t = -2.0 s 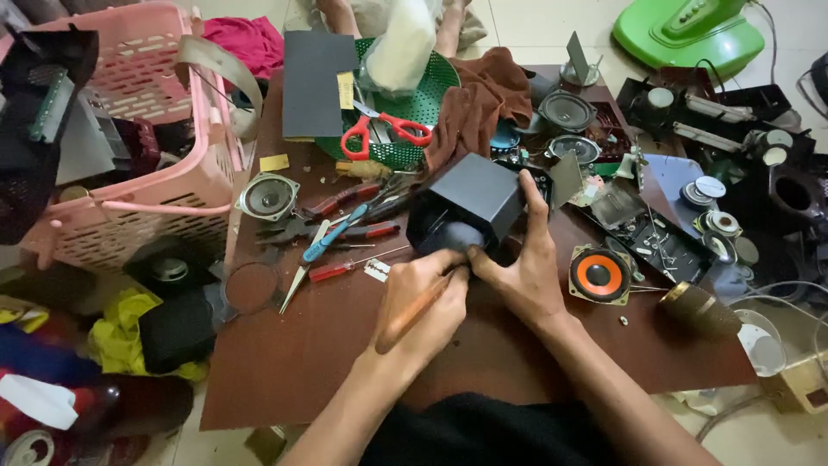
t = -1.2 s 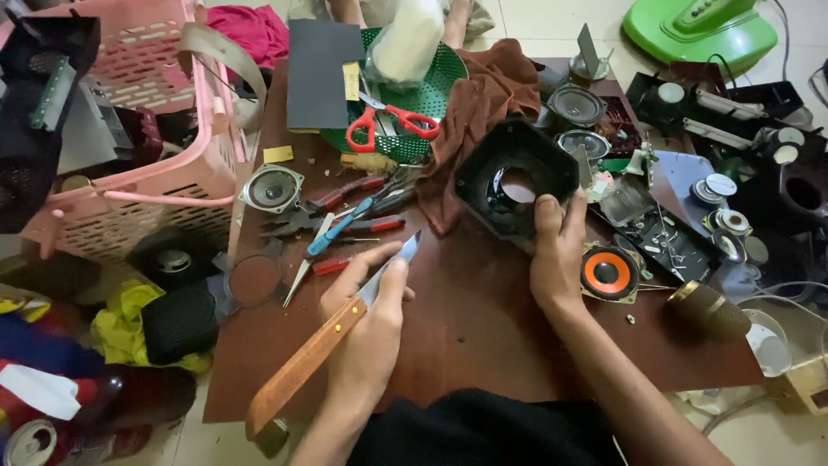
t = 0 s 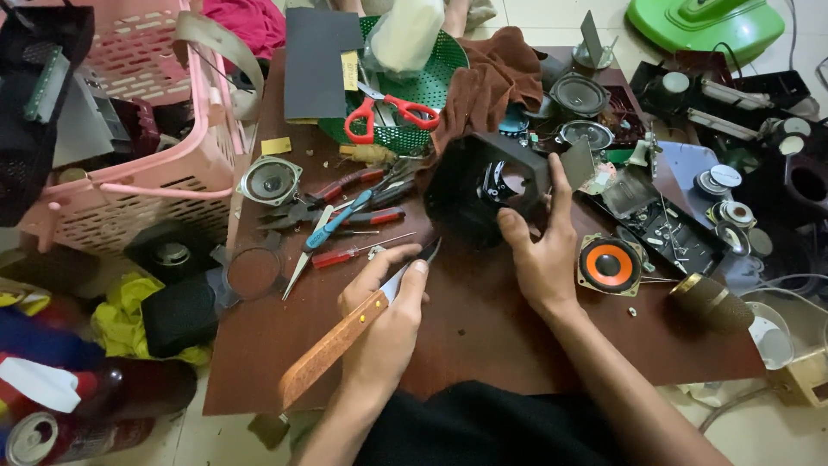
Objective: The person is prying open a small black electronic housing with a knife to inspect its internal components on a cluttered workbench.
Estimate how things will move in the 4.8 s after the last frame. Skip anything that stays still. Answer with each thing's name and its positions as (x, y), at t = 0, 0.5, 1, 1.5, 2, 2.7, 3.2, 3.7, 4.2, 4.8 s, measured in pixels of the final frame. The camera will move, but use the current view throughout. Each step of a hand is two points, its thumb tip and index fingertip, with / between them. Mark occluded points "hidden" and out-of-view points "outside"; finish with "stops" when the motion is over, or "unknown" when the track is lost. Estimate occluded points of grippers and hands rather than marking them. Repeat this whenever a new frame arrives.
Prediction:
black plastic speaker housing: (486, 189) (483, 192) (471, 216) (462, 212) (455, 224) (454, 218) (457, 217) stops
wooden-handled knife: (362, 315) (317, 318) (325, 316) (318, 308) (352, 305) (337, 297) (352, 292) (370, 309) (363, 296) (363, 294)
left hand: (416, 269)/(421, 252) (361, 255)/(366, 243) (375, 254)/(379, 235) (381, 245)/(394, 220) (405, 263)/(411, 246) (399, 275)/(414, 261) (409, 268)/(423, 253) (423, 270)/(433, 258) (414, 259)/(422, 247) (415, 258)/(424, 246)
right hand: (505, 217)/(552, 157) (465, 247)/(559, 166) (454, 284)/(542, 183) (458, 273)/(503, 158) (474, 268)/(463, 186) (485, 253)/(452, 193) (480, 253)/(460, 202) (485, 242)/(468, 204) (484, 250)/(470, 207) (485, 250)/(466, 208)

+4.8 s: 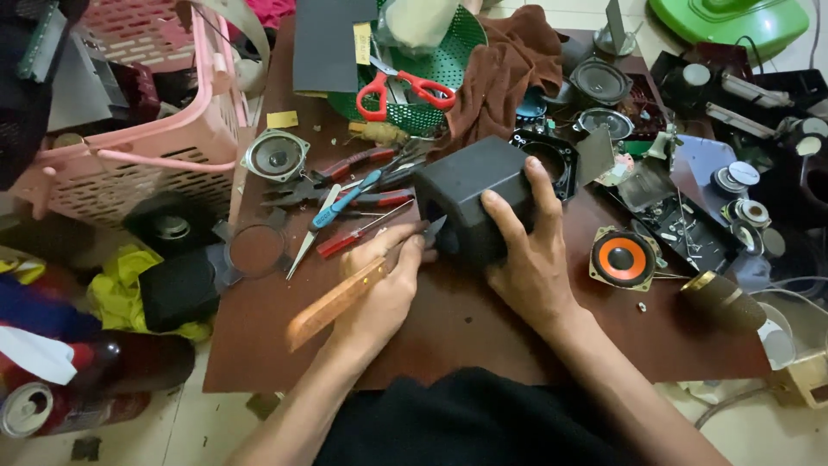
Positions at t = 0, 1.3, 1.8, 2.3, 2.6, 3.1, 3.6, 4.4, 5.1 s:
black plastic speaker housing: (476, 201) (514, 212) (513, 209) (504, 207) (503, 205) (500, 203) (500, 203) (498, 202) (491, 198)
wooden-handled knife: (369, 276) (285, 195) stops
small razor blade: (388, 235) (388, 235) (399, 240) hidden hidden hidden hidden (473, 241) (460, 217)
left hand: (424, 241)/(433, 230) (405, 248)/(372, 240) (402, 246)/(372, 237) (447, 246)/(451, 245) (446, 241)/(441, 232) (451, 240)/(450, 234) (454, 242)/(448, 245) (462, 252)/(464, 257) (445, 233)/(440, 238)
right hand: (495, 237)/(481, 191) (484, 255)/(578, 174) (482, 253)/(574, 174) (476, 260)/(576, 177) (469, 269)/(579, 175) (467, 263)/(576, 177) (465, 273)/(577, 174) (466, 273)/(574, 174) (468, 267)/(556, 174)

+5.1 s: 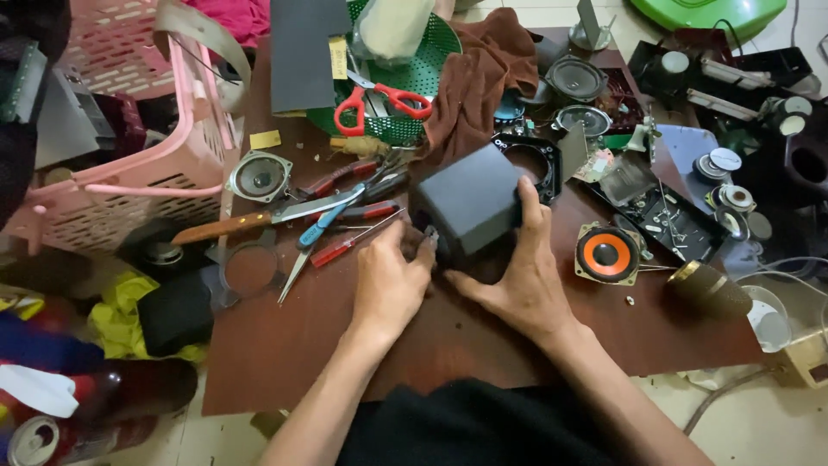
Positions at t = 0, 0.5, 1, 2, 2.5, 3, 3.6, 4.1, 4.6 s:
small razor blade: (431, 233) (435, 241) (439, 248) (441, 247) (437, 241) (446, 246) stops
left hand: (428, 245)/(424, 250) (425, 248)/(424, 248) (435, 255)/(437, 259) (436, 250)/(439, 255) (434, 249)/(436, 250) (444, 252)/(447, 252) (432, 242)/(434, 241) (443, 251)/(445, 251) (447, 253)/(448, 253)
right hand: (453, 276)/(527, 180) (451, 278)/(522, 177) (444, 268)/(529, 163) stops

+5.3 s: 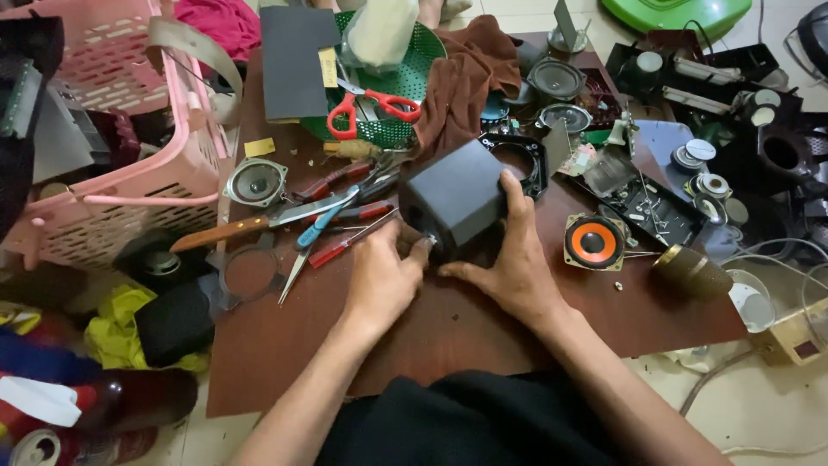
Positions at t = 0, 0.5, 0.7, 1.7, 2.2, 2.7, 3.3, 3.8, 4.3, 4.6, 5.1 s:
black plastic speaker housing: (454, 201) (455, 200) (451, 199) (482, 233) (481, 215) (472, 206) stops
left hand: (421, 242)/(422, 243) (430, 246)/(428, 248) (432, 248)/(432, 245) (439, 257)/(438, 248) (425, 242)/(426, 234) (417, 235)/(410, 234) (432, 246)/(431, 253) (425, 244)/(425, 236) (424, 231)/(415, 228) (426, 227)/(418, 227) (422, 244)/(421, 239)
right hand: (439, 265)/(512, 159) (439, 267)/(512, 159) (439, 268)/(510, 163) (495, 299)/(528, 187) (463, 287)/(511, 199) (451, 283)/(535, 178) (455, 276)/(532, 179) stops

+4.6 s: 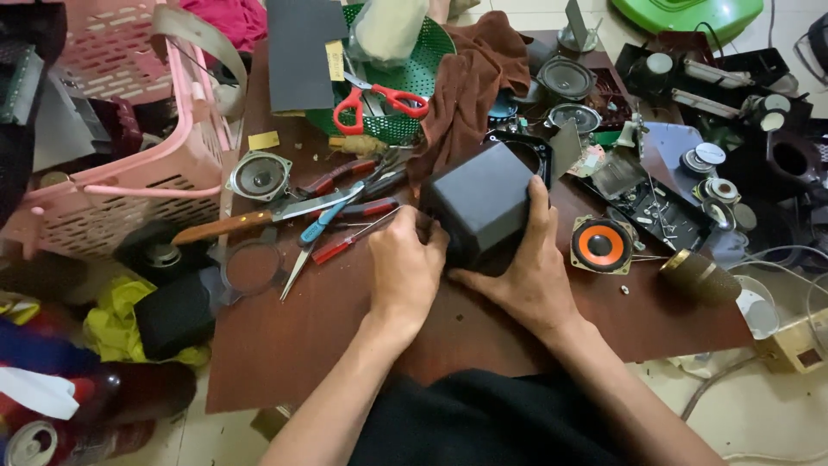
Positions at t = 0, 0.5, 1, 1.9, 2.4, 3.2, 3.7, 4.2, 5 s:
small razor blade: hidden hidden hidden (435, 225) hidden hidden (447, 245) (451, 246) (454, 248)
left hand: (434, 229)/(426, 229) (429, 246)/(428, 241) (436, 229)/(424, 222) (437, 234)/(430, 229) (440, 239)/(431, 238) (434, 235)/(433, 244) (445, 250)/(450, 259) stops

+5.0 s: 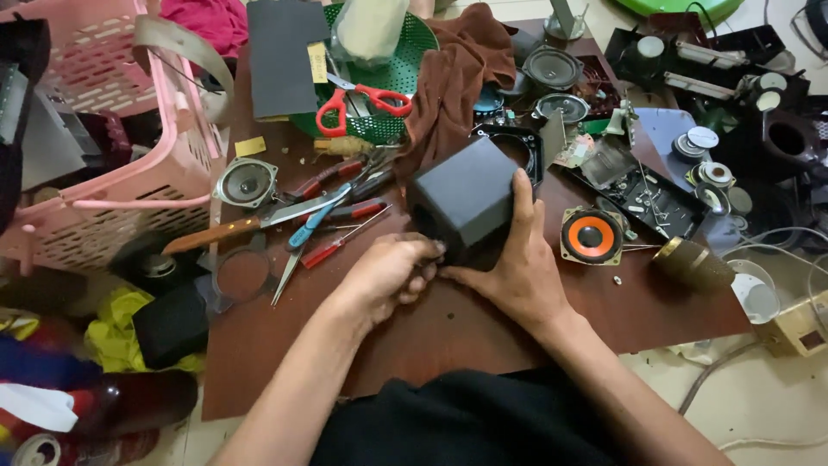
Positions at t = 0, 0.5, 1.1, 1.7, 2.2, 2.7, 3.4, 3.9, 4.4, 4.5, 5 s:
small razor blade: (440, 247) (441, 246) (441, 250) (433, 248) (425, 251) (422, 243) (419, 231) (423, 235) (435, 244) stops
left hand: (433, 246)/(434, 258) (435, 245)/(436, 257) (435, 249)/(436, 261) (438, 250)/(438, 255) (430, 256)/(432, 260) (417, 241)/(427, 242) (417, 236)/(407, 242) (422, 234)/(420, 246) (433, 245)/(435, 254) stops
right hand: (451, 272)/(526, 174) (452, 275)/(526, 176) (451, 277)/(526, 179) (439, 282)/(514, 170) (446, 225)/(506, 173) (454, 258)/(490, 216) (439, 264)/(529, 172) (439, 262)/(525, 175) stops

